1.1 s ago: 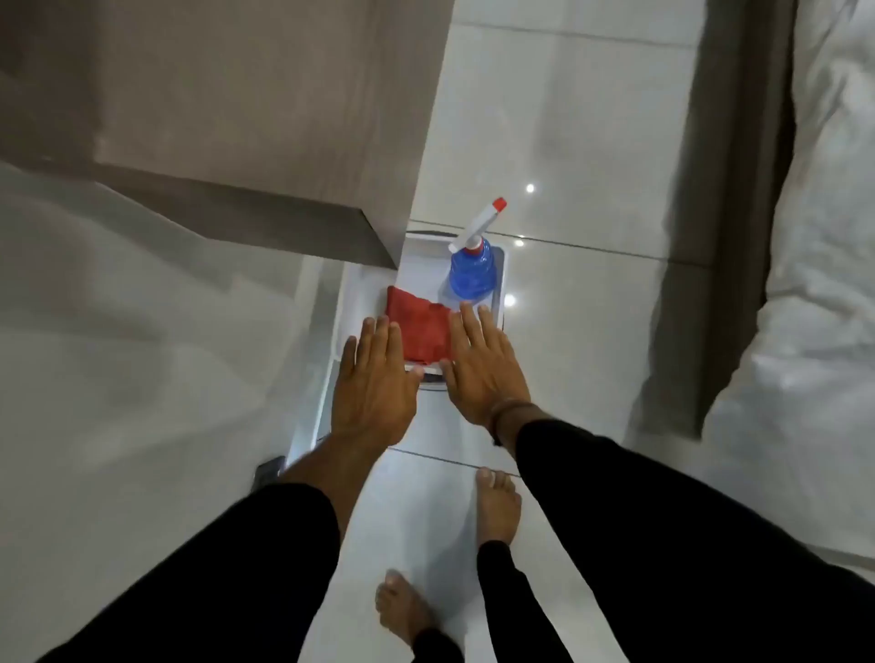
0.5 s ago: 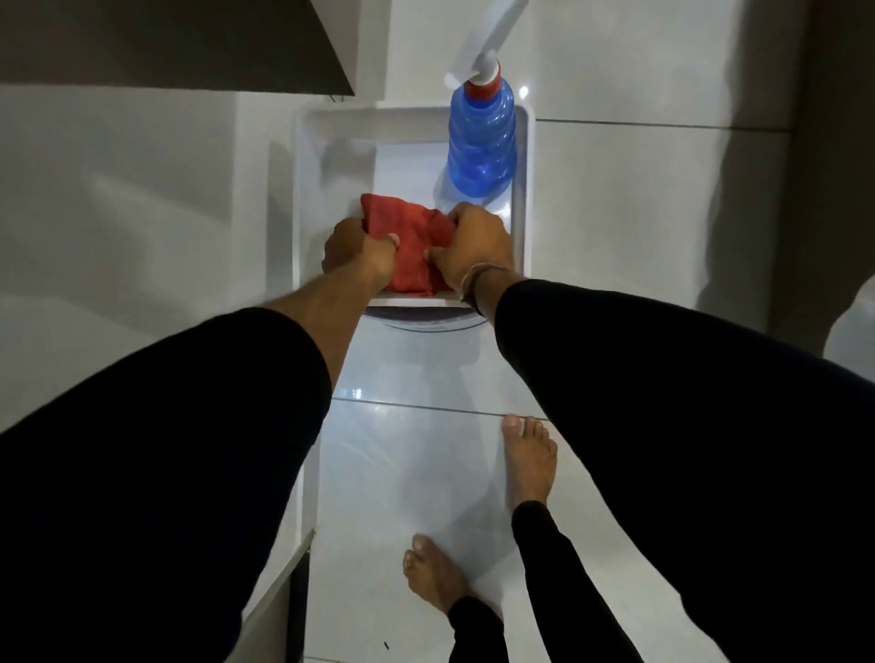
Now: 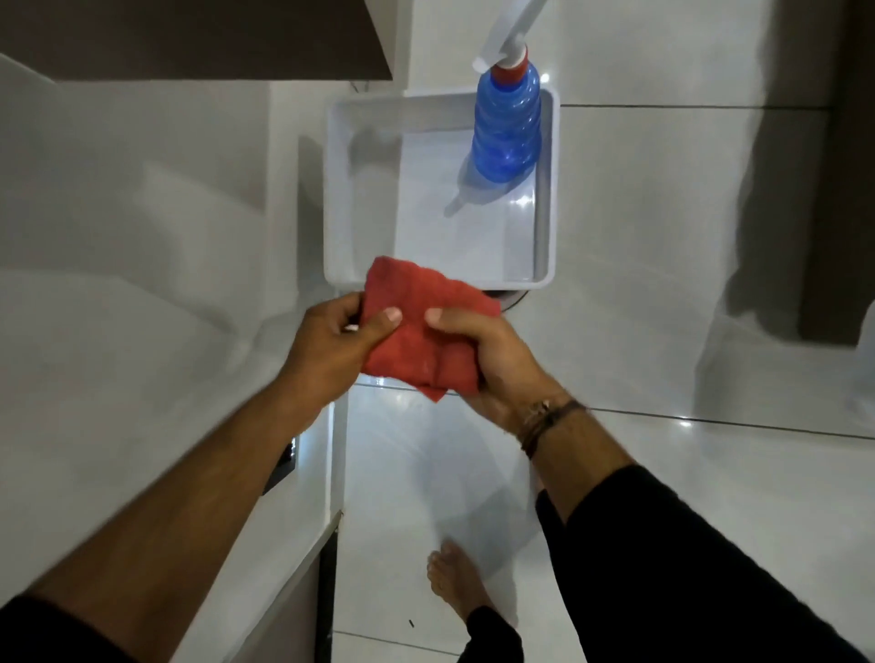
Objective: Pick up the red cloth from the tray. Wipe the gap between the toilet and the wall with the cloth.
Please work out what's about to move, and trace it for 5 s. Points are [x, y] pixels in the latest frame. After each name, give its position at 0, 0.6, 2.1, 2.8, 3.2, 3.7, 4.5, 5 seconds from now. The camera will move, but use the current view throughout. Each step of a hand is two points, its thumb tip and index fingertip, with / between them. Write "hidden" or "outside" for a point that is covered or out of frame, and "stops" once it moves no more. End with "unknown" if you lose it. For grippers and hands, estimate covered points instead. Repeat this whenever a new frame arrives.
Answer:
red cloth: [424, 329] [383, 353] [347, 363] [347, 390] [340, 450] [340, 405] [339, 454] [339, 490]
left hand: [400, 319]/[403, 313] [334, 374]/[320, 329] [325, 383]/[326, 343] [328, 389]/[329, 349] [329, 392]/[331, 352] stops
right hand: [417, 335]/[412, 306] [381, 363]/[388, 341] [339, 370]/[349, 338] [339, 398]/[347, 362] [331, 461]/[346, 416] [331, 428]/[346, 386] [326, 475]/[347, 429] [327, 513]/[346, 467]

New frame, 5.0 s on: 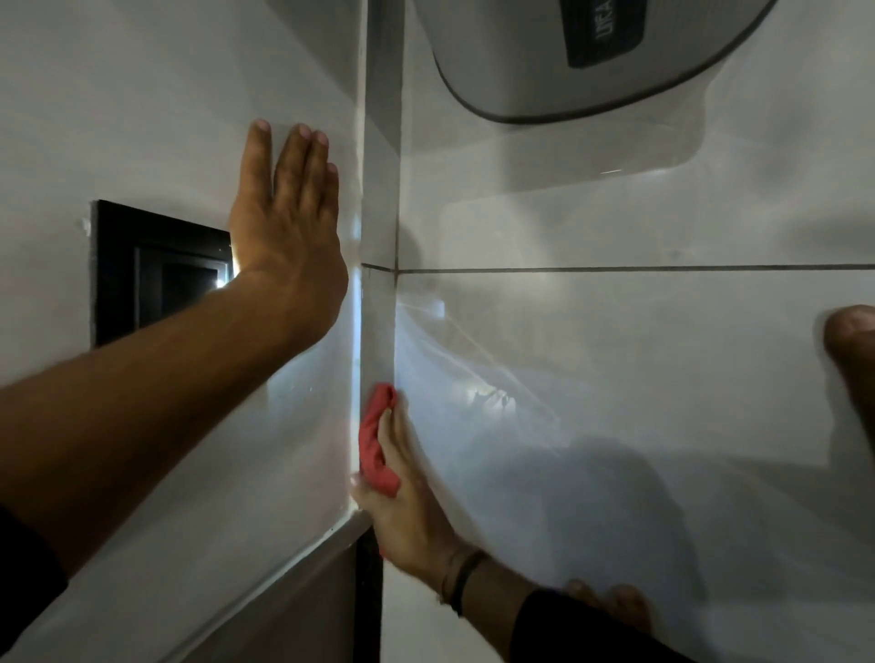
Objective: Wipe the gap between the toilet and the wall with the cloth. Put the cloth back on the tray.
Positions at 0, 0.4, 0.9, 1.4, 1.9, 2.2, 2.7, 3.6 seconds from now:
red cloth: [373, 444] [375, 474] [373, 403] [369, 418] [373, 229] [373, 163] [379, 200] hidden
right hand: [349, 483]/[388, 407] [349, 496]/[388, 421] [342, 423]/[389, 363] [333, 408]/[388, 358] [347, 232]/[382, 192] [350, 169]/[371, 130] [366, 202]/[384, 164] unknown

